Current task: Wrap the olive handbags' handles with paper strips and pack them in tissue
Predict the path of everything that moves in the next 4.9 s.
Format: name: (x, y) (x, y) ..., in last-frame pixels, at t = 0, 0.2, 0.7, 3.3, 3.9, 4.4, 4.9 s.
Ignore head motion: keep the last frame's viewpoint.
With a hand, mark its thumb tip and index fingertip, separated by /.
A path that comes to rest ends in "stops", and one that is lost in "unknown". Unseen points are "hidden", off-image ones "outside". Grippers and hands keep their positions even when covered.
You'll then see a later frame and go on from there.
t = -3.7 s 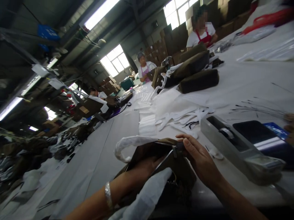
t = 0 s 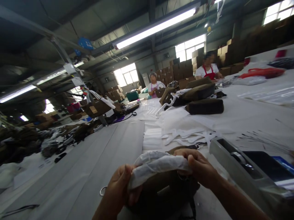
olive handbag with wrapped handles: (163, 188) (161, 188) (164, 192) hidden (148, 158) (146, 175) (149, 176)
white paper strip: hidden hidden hidden (159, 134) (201, 124) (173, 158) (166, 156)
left hand: (130, 171)/(136, 190) (148, 182)/(130, 162) (144, 149)/(148, 141) unknown
right hand: (188, 160)/(185, 171) (174, 169)/(173, 161) (162, 157)/(160, 143) (154, 130)/(156, 130) (195, 116)/(189, 122) (206, 171)/(196, 175) (169, 162)/(167, 156)

